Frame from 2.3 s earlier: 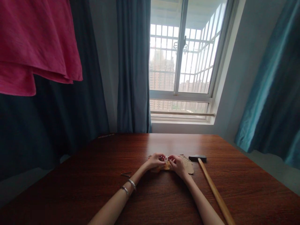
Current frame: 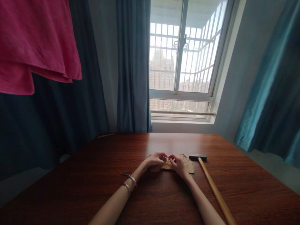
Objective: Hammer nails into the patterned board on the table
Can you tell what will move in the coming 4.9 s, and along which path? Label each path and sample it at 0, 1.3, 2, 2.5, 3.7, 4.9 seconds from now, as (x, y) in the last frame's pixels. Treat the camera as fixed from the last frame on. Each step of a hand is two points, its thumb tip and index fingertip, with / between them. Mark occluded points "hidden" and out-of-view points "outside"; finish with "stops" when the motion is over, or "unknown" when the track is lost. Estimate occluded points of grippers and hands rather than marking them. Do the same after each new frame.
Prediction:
wooden-handled hammer: (210, 182) (210, 182) (210, 182) (210, 182) (199, 173) (185, 175)
right hand: (171, 159)/(168, 160) (170, 159)/(168, 160) (170, 158)/(168, 160) (182, 157)/(180, 155) (190, 163)/(191, 165) (177, 161)/(179, 166)

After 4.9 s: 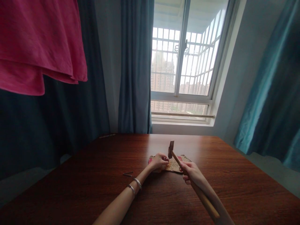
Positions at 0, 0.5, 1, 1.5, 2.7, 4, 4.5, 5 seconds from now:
wooden-handled hammer: (187, 174) (188, 173) (188, 175) (187, 176) (188, 175) (188, 176) (191, 178) (199, 178)
left hand: (168, 163)/(169, 162) (168, 163)/(169, 162) (168, 163)/(169, 162) (168, 163)/(169, 163) (168, 163)/(168, 163) (168, 163)/(168, 163) (168, 164)/(168, 162) (165, 163)/(168, 153)
right hand: (179, 161)/(180, 166) (179, 161)/(180, 166) (179, 162)/(180, 166) (178, 163)/(180, 168) (179, 162)/(179, 167) (181, 163)/(179, 163) (185, 166)/(185, 170) (192, 170)/(191, 163)

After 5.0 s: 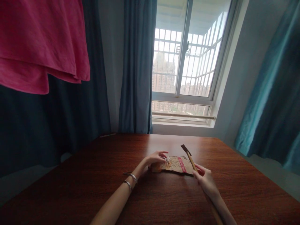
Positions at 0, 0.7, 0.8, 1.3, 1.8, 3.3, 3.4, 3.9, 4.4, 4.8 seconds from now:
wooden-handled hammer: (200, 179) (217, 183) (217, 183) (218, 187) (220, 190) stops
thin metal nail: (130, 173) (130, 173) (130, 173) (130, 173) (130, 173) (151, 180) (158, 185) (163, 186) (175, 161) (171, 161)
left hand: (165, 164)/(169, 154) (150, 146)/(154, 142) (149, 146)/(153, 142) (147, 146)/(152, 142) (130, 167)/(133, 167) (146, 178)/(150, 180) (152, 184)/(157, 185) (159, 188)/(166, 186) (155, 165)/(158, 153) (166, 165)/(168, 148)
right hand: (192, 171)/(191, 164) (216, 180)/(213, 171) (216, 180)/(213, 172) (216, 181)/(214, 179) (218, 179)/(218, 173) (185, 188)/(181, 188) (173, 186)/(172, 190) (163, 189)/(164, 194) (176, 159)/(175, 160) (172, 159)/(171, 161)

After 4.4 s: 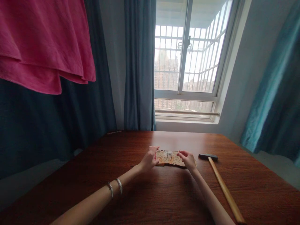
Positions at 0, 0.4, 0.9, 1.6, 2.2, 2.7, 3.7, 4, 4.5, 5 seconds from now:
wooden-handled hammer: (221, 182) (221, 182) (221, 182) (221, 182) (221, 182) (219, 179) (204, 171) (194, 170) (193, 169) (192, 169)
left hand: (158, 158)/(160, 147) (169, 158)/(170, 143) (171, 159)/(172, 150) (173, 155)/(173, 154) stops
right hand: (178, 152)/(177, 154) (174, 153)/(173, 155) (174, 154)/(173, 155) (174, 155)/(172, 156) (174, 156)/(172, 157) (198, 160)/(197, 157) (196, 158)/(194, 152) (186, 157)/(184, 151) (185, 158)/(183, 152) (184, 158)/(182, 152)

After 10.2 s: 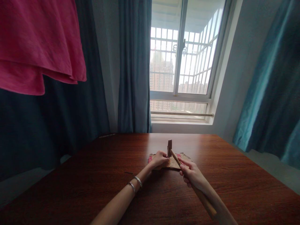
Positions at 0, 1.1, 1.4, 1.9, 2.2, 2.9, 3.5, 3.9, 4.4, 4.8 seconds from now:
wooden-handled hammer: (187, 174) (217, 181) (224, 183) (223, 184) (223, 185) (225, 188) stops
thin metal nail: (128, 173) (128, 173) (128, 173) (128, 173) (128, 173) (130, 173) (159, 180) (162, 181) (168, 158) (172, 154)
left hand: (170, 159)/(168, 162) (161, 141)/(161, 139) (156, 149)/(158, 148) (132, 161)/(134, 161) (126, 169)/(128, 170) (127, 173)/(126, 177) (159, 181)/(158, 183) (165, 182)/(163, 186) (170, 159)/(170, 162) (171, 159)/(170, 150)
right hand: (180, 163)/(178, 156) (214, 177)/(212, 170) (223, 183)/(220, 175) (225, 186)/(221, 179) (225, 187)/(221, 181) (220, 194)/(215, 188) (168, 185)/(165, 184) (162, 182)/(160, 182) (169, 160)/(167, 158) (175, 153)/(173, 153)

